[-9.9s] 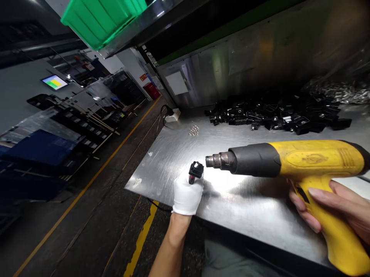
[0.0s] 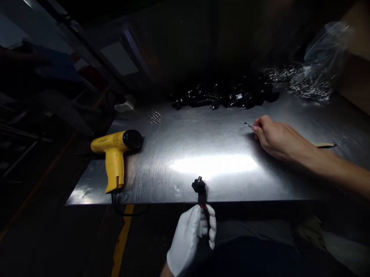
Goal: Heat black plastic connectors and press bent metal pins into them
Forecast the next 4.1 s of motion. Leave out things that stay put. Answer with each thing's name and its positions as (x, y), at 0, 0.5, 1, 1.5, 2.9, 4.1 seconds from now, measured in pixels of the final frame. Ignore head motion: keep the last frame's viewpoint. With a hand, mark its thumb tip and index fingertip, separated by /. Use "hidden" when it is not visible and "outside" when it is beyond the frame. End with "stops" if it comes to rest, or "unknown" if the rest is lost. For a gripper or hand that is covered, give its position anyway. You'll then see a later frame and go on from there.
black and red pliers: (203, 207) (201, 207) (200, 207) (202, 210) (196, 211) (198, 212)
bent metal pin (L-shaped key): (249, 125) (203, 166) (203, 169) (201, 173) (199, 175) (201, 176)
left hand: (199, 203)/(215, 216) (195, 202)/(212, 219) (194, 200)/(213, 219) (193, 205)/(210, 221) (187, 202)/(209, 219) (191, 203)/(206, 226)
right hand: (253, 130)/(253, 130) (215, 173)/(200, 163) (212, 173)/(198, 167) (210, 177)/(197, 168) (207, 180)/(196, 172) (208, 180)/(197, 173)

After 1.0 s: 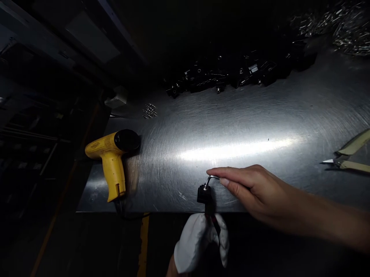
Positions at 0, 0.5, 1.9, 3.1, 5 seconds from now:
bent metal pin (L-shaped key): (211, 177) (209, 181) (207, 183) (209, 184) (206, 188)
left hand: (203, 208)/(228, 228) (203, 211)/(224, 228) (196, 208)/(222, 229) (199, 210)/(219, 237) (206, 211)/(222, 226)
right hand: (224, 184)/(204, 174) (221, 187)/(204, 175) (217, 191)/(203, 178) (218, 191)/(204, 180) (213, 204)/(206, 184)

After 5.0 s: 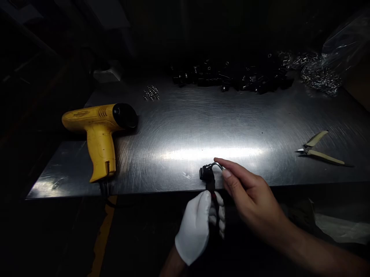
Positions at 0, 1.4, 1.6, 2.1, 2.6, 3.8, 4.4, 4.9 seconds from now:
black and red pliers: (213, 195) (208, 161) (207, 161) (205, 164) (184, 166) hidden outside (241, 97)
black plastic connector: (206, 173) (216, 131) (215, 134) (210, 134) (179, 135) hidden hidden hidden
bent metal pin (L-shaped key): (216, 163) (225, 141) (224, 138) (220, 135) (203, 136) (227, 122) (230, 129) (233, 136)
left hand: (208, 190)/(221, 205) (216, 144)/(216, 167) (212, 141)/(215, 166) (208, 146)/(216, 168) (184, 150)/(196, 167) unknown
right hand: (223, 175)/(214, 161) (237, 144)/(226, 137) (235, 140)/(224, 133) (230, 137)/(220, 131) (205, 136)/(205, 133) (235, 131)/(234, 127) (248, 142)/(247, 143) (247, 146)/(245, 146)

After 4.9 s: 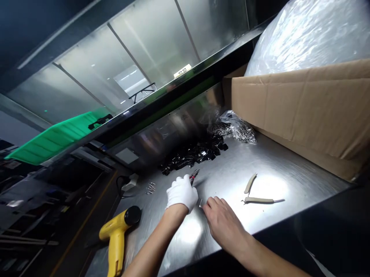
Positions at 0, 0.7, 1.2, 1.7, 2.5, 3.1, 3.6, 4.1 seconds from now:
black and red pliers: (193, 178) (194, 167) (195, 166) (190, 169) (188, 236) (193, 246) (195, 250) (199, 256)
black plastic connector: hidden hidden hidden hidden (196, 216) (197, 219) (204, 226) (205, 228)
bent metal pin (L-shaped key): (201, 205) (200, 208) (200, 207) (199, 207) (190, 209) stops
left hand: (192, 187)/(189, 180) (194, 174)/(191, 172) (197, 172)/(193, 170) (193, 175)/(195, 175) (190, 263)/(199, 250) (195, 272)/(205, 251) outside/(208, 267) outside/(209, 272)
right hand: (207, 213)/(206, 213) (210, 213)/(203, 215) (213, 215)/(203, 216) (213, 215)/(203, 216) (196, 224)/(192, 202) (197, 227)/(193, 208) (198, 249)/(200, 222) (198, 254)/(206, 225)

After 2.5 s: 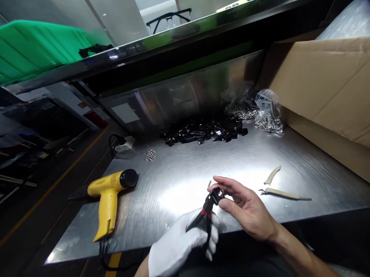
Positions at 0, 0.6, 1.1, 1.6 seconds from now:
black and red pliers: (205, 214) (206, 223) (209, 228) (211, 234)
black plastic connector: (217, 195) (215, 197) (223, 206) (222, 208)
left hand: (208, 242)/(218, 230) (209, 250)/(220, 231) (211, 262)/(225, 248) (210, 260)/(224, 252)
right hand: (219, 203)/(215, 179) (217, 206)/(213, 186) (220, 230)/(221, 202) (218, 234)/(225, 206)

